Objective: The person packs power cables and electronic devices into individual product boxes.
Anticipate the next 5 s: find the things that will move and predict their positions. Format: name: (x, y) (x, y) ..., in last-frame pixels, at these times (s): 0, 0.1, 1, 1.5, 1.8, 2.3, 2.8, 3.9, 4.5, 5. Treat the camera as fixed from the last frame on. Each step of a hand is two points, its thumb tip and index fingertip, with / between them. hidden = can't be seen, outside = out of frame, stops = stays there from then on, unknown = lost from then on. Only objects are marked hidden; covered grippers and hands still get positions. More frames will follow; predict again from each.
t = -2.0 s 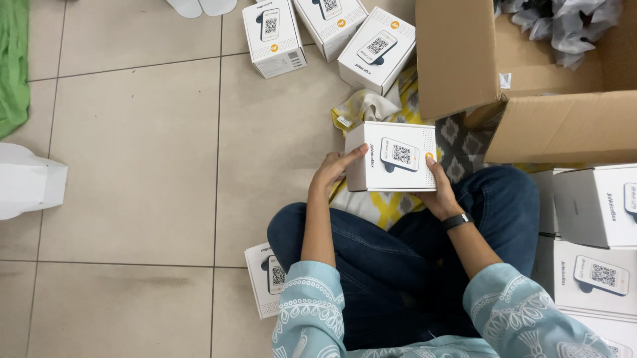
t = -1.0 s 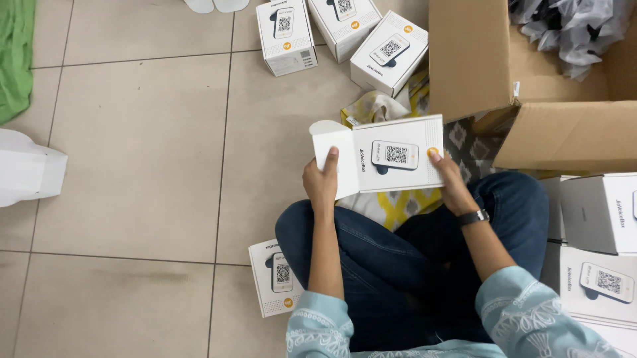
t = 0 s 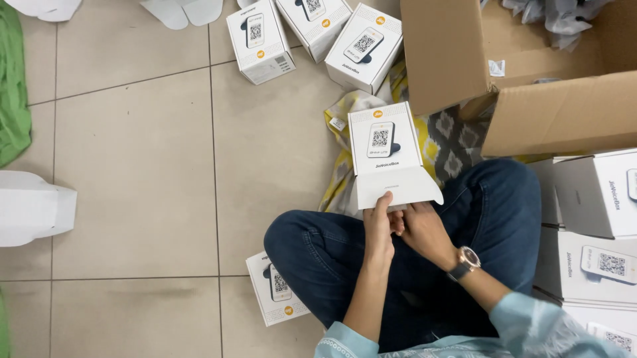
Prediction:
left hand: (387, 192)/(396, 199) (385, 195)/(393, 201) (393, 129)/(357, 106) (377, 163)/(372, 127) (380, 163)/(376, 131) (382, 169)/(384, 166) (376, 175)/(377, 170) (389, 172)/(375, 173) (398, 168)/(384, 152) (523, 61)/(506, 59)
right hand: (398, 226)/(401, 217) (388, 217)/(393, 219) (380, 202)/(384, 178) (379, 205)/(387, 188) (379, 205)/(385, 185) (380, 201)/(385, 189) (379, 202)/(383, 191) (378, 203)/(382, 188) (376, 205)/(379, 184) (523, 112)/(511, 106)

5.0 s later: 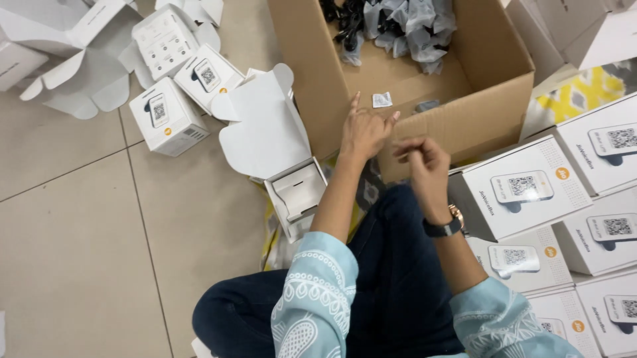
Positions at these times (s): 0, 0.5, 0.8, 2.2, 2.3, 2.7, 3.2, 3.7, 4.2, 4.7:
left hand: (399, 108)/(389, 105) (396, 109)/(390, 123) (393, 113)/(387, 119) (394, 120)/(386, 129) (398, 119)/(389, 123) (406, 119)/(396, 124) (403, 125)/(393, 134) (401, 124)/(391, 134) (413, 138)/(400, 136) (404, 142)/(387, 148)
right hand: (411, 150)/(400, 147) (426, 43)/(422, 35) (393, 33)/(395, 6) (367, 30)/(372, 23) (363, 5)/outside (329, 47)/(337, 24) (358, 115)/(369, 107) (368, 17)/(381, 3) (385, 12)/outside (359, 91)/(361, 74)

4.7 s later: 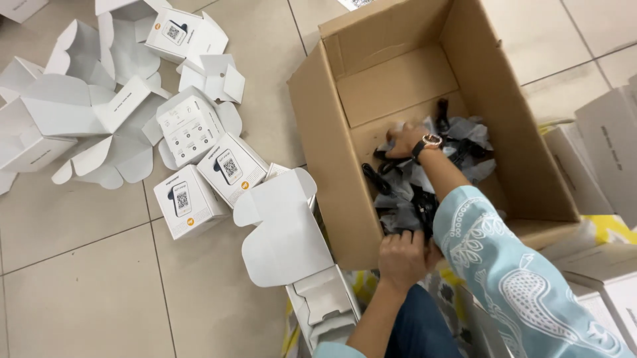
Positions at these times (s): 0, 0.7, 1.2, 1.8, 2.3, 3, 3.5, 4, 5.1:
coiled black cable: hidden hidden hidden hidden hidden (325, 301) (305, 348) (384, 344) (379, 317)
adapter in translucent plastic bag: hidden hidden hidden hidden hidden (342, 325) outside (305, 350) (333, 294)
coiled black cable: hidden hidden hidden hidden hidden outside outside outside (395, 223)
left hand: (438, 242)/(418, 245) (422, 240)/(410, 242) (410, 222)/(407, 208) (428, 220)/(422, 206) (417, 214)/(422, 204) (325, 305)/(322, 294) (305, 347)/(306, 337) outside/(295, 352) (394, 306)/(387, 292)
right hand: (386, 157)/(389, 137) (426, 222)/(432, 228) (430, 227)/(436, 228) (432, 229)/(433, 228) (432, 234)/(435, 237) (441, 230)/(444, 231) (359, 310)/(365, 292) (378, 322)/(374, 312) (376, 291)/(367, 282)

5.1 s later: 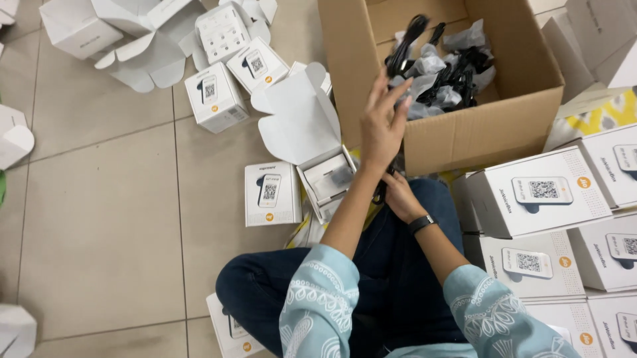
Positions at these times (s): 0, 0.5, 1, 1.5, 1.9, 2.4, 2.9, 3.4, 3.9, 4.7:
coiled black cable: (383, 187) (376, 186) (380, 180) (325, 193) (330, 186) (337, 176) stops
adapter in translucent plastic bag: (341, 176) (342, 180) (324, 161) (295, 190) (341, 194) (332, 197) (322, 192) (332, 185) stops
coiled black cable: (408, 42) (422, 66) hidden hidden hidden hidden hidden hidden hidden hidden
left hand: (403, 97)/(398, 80) (339, 185)/(337, 174) (330, 173)/(320, 164) (308, 194)/(294, 185) (346, 215)/(330, 182) (336, 207)/(320, 185) (328, 201)/(308, 178) (332, 193)/(325, 168) (336, 197)/(331, 174) (342, 200)/(330, 189)
right hand: (381, 172)/(374, 166) (375, 175)/(367, 174) (376, 171)/(368, 169) (334, 181)/(335, 168) (343, 187)/(340, 189) (347, 213)/(345, 199) (361, 187)/(358, 175) (356, 186)/(347, 167) stops

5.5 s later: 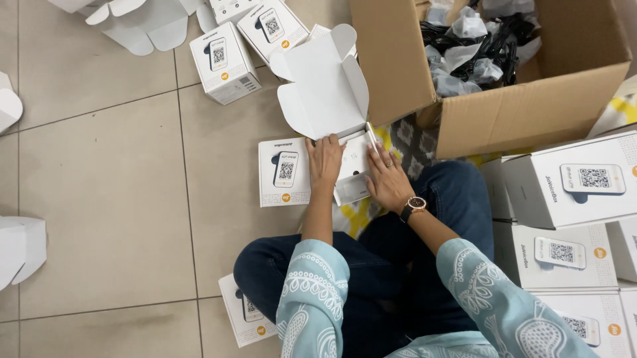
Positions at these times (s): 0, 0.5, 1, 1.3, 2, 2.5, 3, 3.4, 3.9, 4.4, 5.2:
left hand: (345, 146)/(335, 144) (357, 168)/(347, 144) (319, 144)/(310, 130) (345, 177)/(338, 166) (343, 182)/(341, 174) (377, 229)/(362, 204) (362, 184)/(319, 154) (368, 189)/(357, 174) (344, 177)/(330, 182) (351, 180)/(338, 179) (356, 182)/(326, 172)
right hand: (367, 178)/(370, 150) (369, 180)/(369, 150) (367, 178)/(371, 148) (387, 167)/(399, 143) (386, 169)/(383, 164) (389, 206)/(395, 196) (370, 154)/(376, 131) (374, 154)/(393, 167) (363, 173)/(375, 177) (366, 174)/(376, 174) (368, 171)/(390, 165)

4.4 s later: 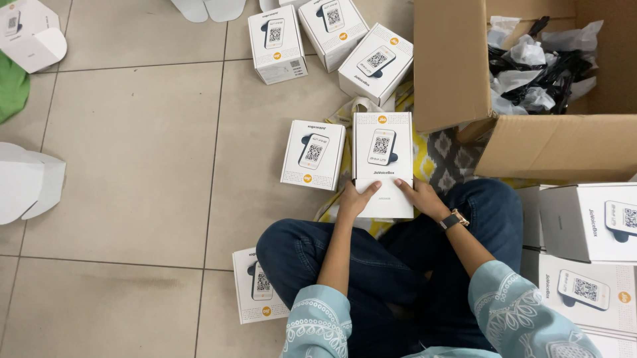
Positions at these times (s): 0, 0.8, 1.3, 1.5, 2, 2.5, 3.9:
white product box with QR picture: (383, 161) (388, 158) (387, 152) (388, 152) (397, 150) (402, 153) (596, 216)
left hand: (380, 184)/(364, 182) (386, 187)/(355, 172) (388, 195)/(355, 179) (384, 197)/(351, 175) (391, 191)/(365, 177) (392, 196)/(375, 189) (562, 254)/(530, 177)
right hand: (396, 180)/(403, 183) (399, 178)/(419, 177) (402, 190)/(416, 182) (403, 192)/(413, 182) (411, 189)/(421, 185) (417, 192)/(427, 186) (570, 292)/(585, 256)

